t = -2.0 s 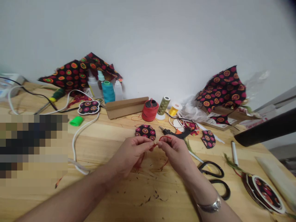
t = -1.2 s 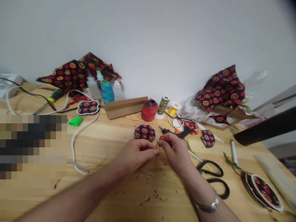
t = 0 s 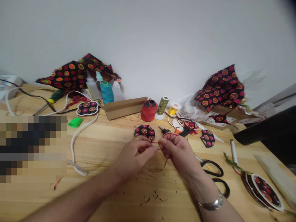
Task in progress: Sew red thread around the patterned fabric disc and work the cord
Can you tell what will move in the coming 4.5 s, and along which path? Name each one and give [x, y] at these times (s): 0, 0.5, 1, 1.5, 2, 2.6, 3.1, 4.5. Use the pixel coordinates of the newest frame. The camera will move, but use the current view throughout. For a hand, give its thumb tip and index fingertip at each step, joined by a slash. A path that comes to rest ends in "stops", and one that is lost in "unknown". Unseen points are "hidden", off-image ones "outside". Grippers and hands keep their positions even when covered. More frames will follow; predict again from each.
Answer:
thin red cord: [157, 143] [157, 144] [156, 142] [156, 143] [156, 144] [155, 142] [151, 141] [161, 150]
left hand: [156, 145]/[157, 153] [156, 145]/[158, 136] [154, 145]/[159, 145] [156, 146]/[159, 148] [156, 145]/[157, 148] [154, 142]/[155, 142] [151, 139]/[152, 142] [161, 150]/[158, 157]
right hand: [160, 138]/[162, 143] [156, 142]/[158, 148] [155, 142]/[158, 147] [155, 142]/[158, 147] [155, 142]/[158, 146] [157, 137]/[155, 149] [152, 151]/[148, 152] [165, 132]/[163, 143]

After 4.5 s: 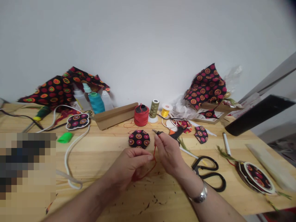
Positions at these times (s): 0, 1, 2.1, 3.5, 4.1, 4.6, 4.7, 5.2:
thin red cord: [154, 154] [147, 145] [150, 146] [152, 150] [152, 149] [150, 146] stops
left hand: [154, 154]/[152, 162] [148, 147]/[150, 150] [147, 147]/[147, 152] [151, 157]/[155, 162] [142, 146]/[143, 153] [149, 150]/[152, 143] [149, 150]/[153, 145] [148, 151]/[151, 151]
right hand: [157, 135]/[156, 146] [146, 146]/[148, 148] [153, 142]/[154, 147] [153, 140]/[154, 146] [152, 141]/[155, 146] [150, 146]/[151, 150] stops

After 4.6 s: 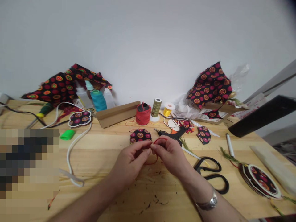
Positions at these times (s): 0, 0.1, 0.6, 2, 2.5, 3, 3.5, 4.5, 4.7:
thin red cord: [153, 146] [153, 146] [152, 147] [146, 147] [146, 145] [149, 146] [150, 146] [152, 147] [152, 147]
left hand: [151, 149]/[154, 142] [151, 149]/[155, 144] [150, 150]/[154, 150] [147, 143]/[146, 144] [146, 144]/[144, 145] [148, 145]/[147, 146] [150, 147]/[150, 151] stops
right hand: [152, 145]/[153, 149] [152, 146]/[153, 149] [151, 146]/[153, 150] [149, 152]/[146, 155] [145, 175]/[142, 178] [154, 140]/[151, 140] [150, 146]/[150, 147] [155, 142]/[155, 145] [155, 143]/[155, 146]

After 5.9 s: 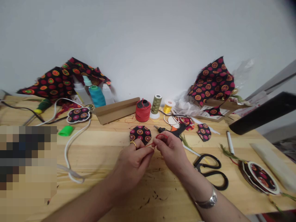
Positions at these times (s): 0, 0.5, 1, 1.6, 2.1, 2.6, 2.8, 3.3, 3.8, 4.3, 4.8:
thin red cord: [153, 146] [152, 147] [152, 144] [151, 144] [149, 145] [149, 142] [148, 144] [145, 141] [144, 145] [148, 145] [151, 145]
left hand: [150, 153]/[156, 154] [139, 140]/[140, 134] [151, 147]/[154, 140] [150, 146]/[153, 146] [150, 148]/[152, 148] [148, 143]/[148, 143] [147, 142]/[147, 141] [146, 143]/[142, 145] [150, 145]/[149, 144] [152, 146]/[153, 148] [153, 148]/[155, 149]
right hand: [154, 139]/[155, 141] [153, 140]/[155, 144] [152, 142]/[152, 146] [152, 144]/[152, 147] [150, 145]/[150, 147] [152, 140]/[152, 148] [150, 145]/[151, 150] [142, 172]/[142, 174] [146, 148]/[147, 141] [148, 144]/[149, 146] [151, 142]/[151, 146]

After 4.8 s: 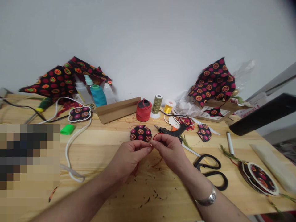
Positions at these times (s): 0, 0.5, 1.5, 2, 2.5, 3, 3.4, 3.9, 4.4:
left hand: [153, 147]/[155, 148] [153, 146]/[157, 145] [151, 145]/[150, 150] [152, 143]/[151, 147] [154, 147]/[153, 152] [151, 148]/[147, 150] [152, 151]/[156, 153] [149, 146]/[151, 151] [153, 146]/[154, 136]
right hand: [151, 141]/[152, 145] [152, 139]/[153, 144] [149, 142]/[152, 146] [155, 139]/[155, 143] [155, 139]/[155, 143] [155, 139]/[155, 143] [155, 138]/[156, 143] [155, 137]/[159, 142] [152, 142]/[155, 145]

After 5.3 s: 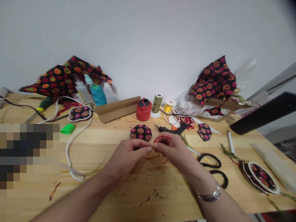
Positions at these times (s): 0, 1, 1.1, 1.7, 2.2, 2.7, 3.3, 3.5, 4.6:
thin red cord: [152, 146] [147, 144] [147, 143] [149, 142] [151, 142] [150, 140] [151, 142] stops
left hand: [153, 147]/[155, 148] [147, 139]/[148, 140] [146, 139]/[146, 140] [147, 140]/[147, 141] [151, 144]/[152, 147] [151, 142]/[151, 145] stops
right hand: [152, 145]/[155, 147] [149, 149]/[147, 152] [146, 155]/[145, 157] [155, 138]/[153, 140] [150, 139]/[153, 143] [150, 139]/[152, 144] [150, 141]/[152, 144] [150, 141]/[152, 144] [153, 139]/[153, 142]

